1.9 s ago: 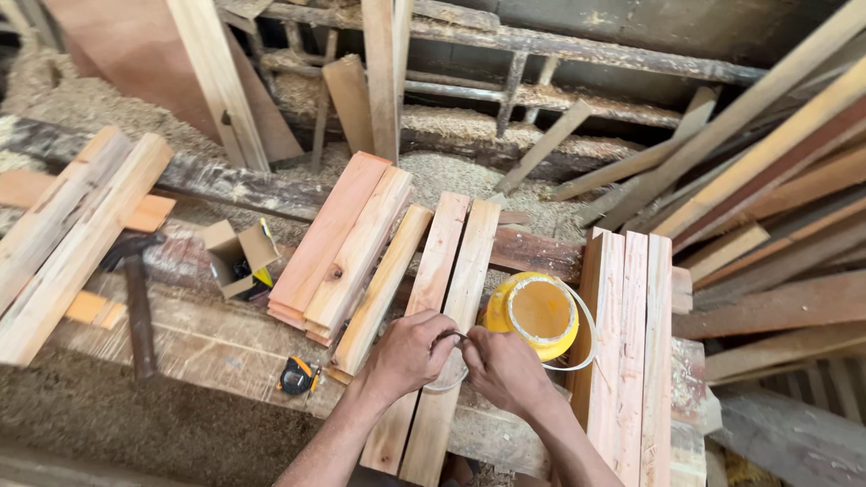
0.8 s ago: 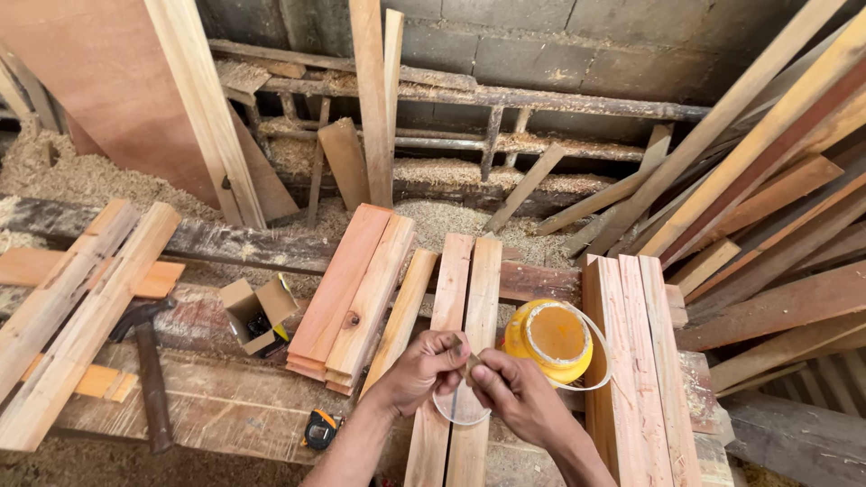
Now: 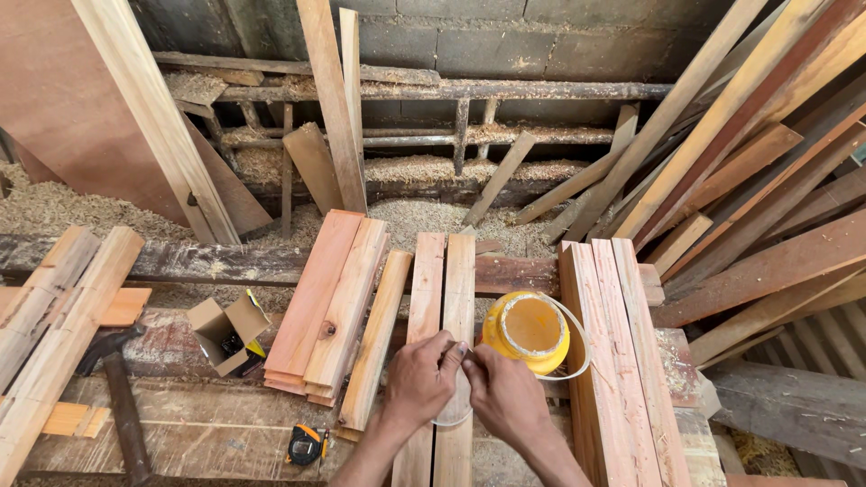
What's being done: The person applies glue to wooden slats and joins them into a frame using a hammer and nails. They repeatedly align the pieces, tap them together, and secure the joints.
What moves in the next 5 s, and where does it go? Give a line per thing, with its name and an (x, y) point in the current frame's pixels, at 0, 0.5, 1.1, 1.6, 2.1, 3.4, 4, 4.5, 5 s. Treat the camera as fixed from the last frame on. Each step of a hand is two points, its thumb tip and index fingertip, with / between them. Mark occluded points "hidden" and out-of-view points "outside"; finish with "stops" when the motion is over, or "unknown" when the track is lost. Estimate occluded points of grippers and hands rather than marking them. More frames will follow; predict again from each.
flat wooden glue spreader stick: (464, 352) (467, 344) (470, 353) (472, 356) (481, 340) (469, 374) (473, 371) (485, 395) (438, 391)
left hand: (461, 344)/(447, 356) (464, 333)/(458, 350) (480, 345)/(474, 367) (471, 330)/(469, 350) (467, 338)/(474, 345) (463, 382)/(459, 387) (461, 381)/(459, 387) (469, 409)/(465, 419) (449, 352)/(463, 356)
right hand: (468, 361)/(473, 368) (468, 352)/(477, 363) (484, 366)/(485, 384) (481, 362)/(477, 384) (489, 351)/(486, 351) (481, 379)/(491, 382) (480, 379)/(491, 384) (492, 412)/(500, 427) (486, 312)/(484, 328)

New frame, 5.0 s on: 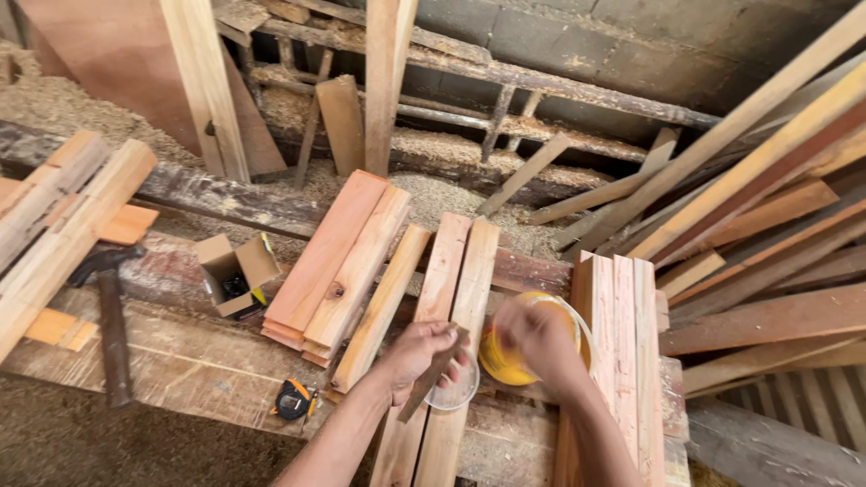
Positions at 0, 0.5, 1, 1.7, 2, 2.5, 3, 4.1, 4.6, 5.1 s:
flat wooden glue spreader stick: (433, 373) (477, 336) (553, 342) (547, 343) (545, 343) (541, 343) (566, 352) (569, 344) (558, 322) (356, 265)
left hand: (451, 337)/(464, 345) (474, 318)/(479, 324) (502, 348)/(488, 306) (511, 373)/(495, 308) (513, 373)/(495, 310) (510, 365)/(479, 313) (472, 359)/(452, 311) (406, 367)/(397, 329) (398, 356)/(385, 322) (290, 307)/(275, 277)
right hand: (502, 307)/(495, 322) (479, 355)/(475, 361) (566, 363)/(570, 363) (502, 350)/(504, 347) (496, 352)/(499, 352) (570, 352)/(560, 350) (589, 376)/(578, 380) (574, 371)/(566, 369) (567, 353)/(561, 348) (378, 286)/(369, 286)

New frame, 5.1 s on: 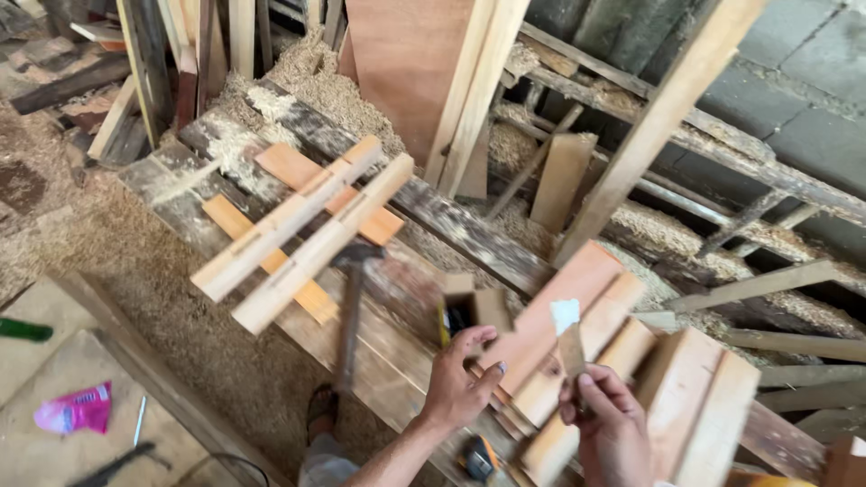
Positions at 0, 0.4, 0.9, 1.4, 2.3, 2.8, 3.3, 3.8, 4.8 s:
flat wooden glue spreader stick: (571, 348) (459, 289) (406, 258) (399, 262) (402, 247) (415, 265) (399, 262) (397, 258) (408, 254)
left hand: (499, 366)/(490, 328) (386, 309)/(383, 280) (334, 290)/(326, 261) (363, 290)/(358, 257) (362, 302)/(367, 271) (361, 305)/(368, 270) (363, 298)/(367, 270) (363, 297)/(370, 266) (367, 300)/(370, 273)
right hand: (590, 380)/(579, 376) (467, 314)/(458, 307) (408, 279)/(407, 283) (400, 274)/(405, 276) (397, 257)/(411, 259) (413, 279)/(417, 280) (402, 272)/(407, 277) (390, 268)/(399, 275) (410, 260)/(410, 270)

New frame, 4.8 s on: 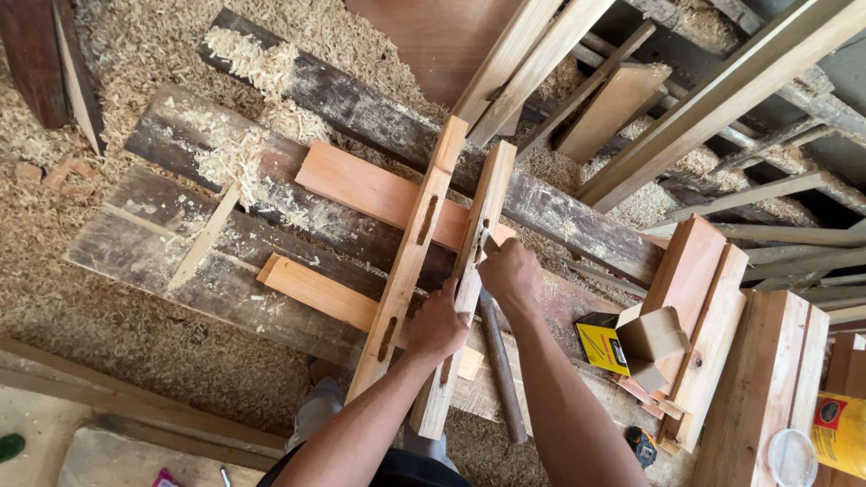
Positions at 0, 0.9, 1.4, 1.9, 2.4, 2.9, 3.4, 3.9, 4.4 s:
flat wooden glue spreader stick: (491, 248) (501, 269) (548, 305) (679, 374) (794, 474) (769, 391) (768, 394) (766, 396) (855, 436)
left hand: (468, 314)/(450, 277) (461, 319)/(446, 285) (478, 301)/(467, 268) (608, 348)/(603, 324) (719, 429)/(715, 404) (737, 422)/(734, 400) (706, 420)/(701, 401) (730, 426)/(725, 409) (733, 418)/(720, 394)
right hand: (498, 256)/(497, 265) (510, 287)/(505, 289) (552, 330)/(547, 327) (685, 401)/(680, 396) outside (770, 391)/(771, 393) (701, 386)/(695, 379) (778, 401)/(773, 411) outside/(859, 456)

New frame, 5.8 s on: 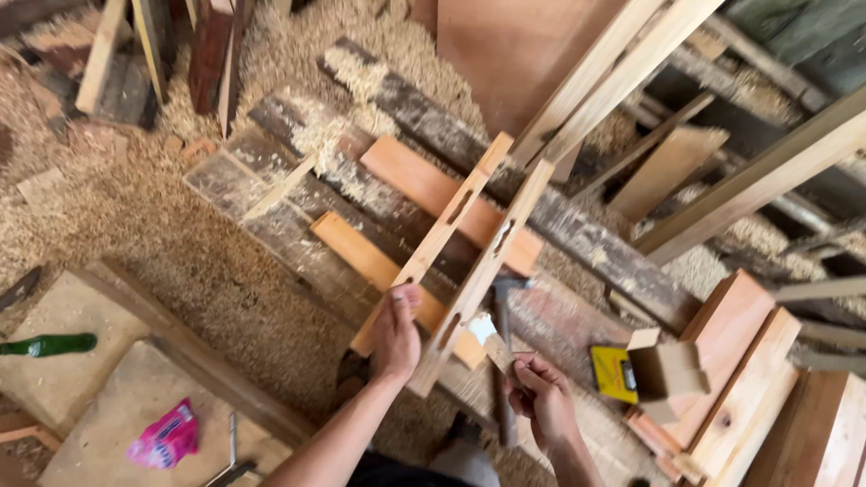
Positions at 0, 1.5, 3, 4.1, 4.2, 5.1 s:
flat wooden glue spreader stick: (498, 350) (474, 373) (477, 346) (437, 305) (435, 304) (439, 315)
left hand: (398, 296)/(415, 292) (412, 291)/(431, 289) (381, 277)/(402, 275) (407, 272)/(425, 275) (413, 272)/(429, 272) (434, 282)/(433, 274)
right hand: (520, 362)/(511, 365) (495, 388)/(486, 392) (493, 363)/(483, 363) (460, 317)/(458, 321) (458, 315)/(458, 315) (460, 320)/(464, 326)

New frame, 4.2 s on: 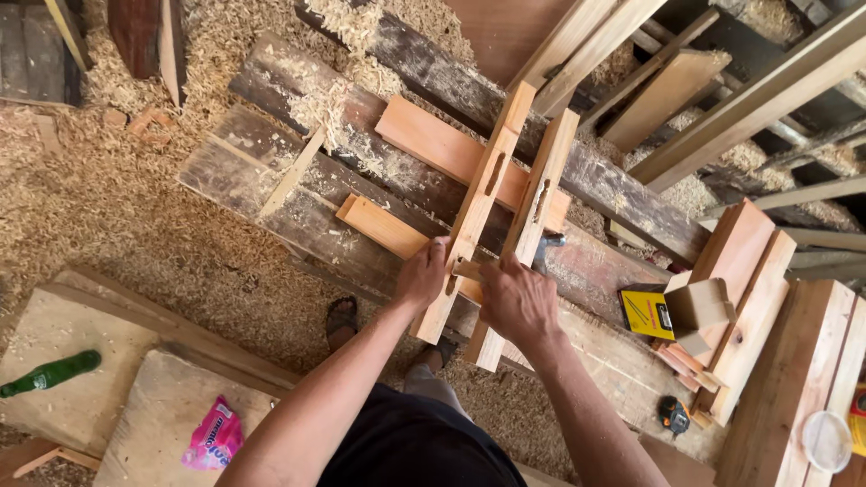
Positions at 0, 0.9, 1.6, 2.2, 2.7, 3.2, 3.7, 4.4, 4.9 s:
flat wooden glue spreader stick: (468, 271) (474, 281) (465, 287) (472, 292) (502, 289) (480, 287) (507, 318) (496, 346) (495, 347)
left hand: (438, 240)/(449, 236) (457, 246)/(451, 236) (456, 249)/(449, 239) (458, 251)/(454, 242) (463, 255)/(455, 244) (454, 261)/(446, 249) (445, 261)/(439, 250) (468, 265)/(473, 247) (473, 298)/(504, 279)
right hand: (493, 279)/(492, 278) (498, 284)/(500, 289) (492, 291)/(486, 294) (502, 301)/(502, 311) (520, 299)/(519, 299) (499, 301)/(497, 298) (525, 341)/(517, 337) (512, 367)/(510, 366) (503, 363)/(503, 369)

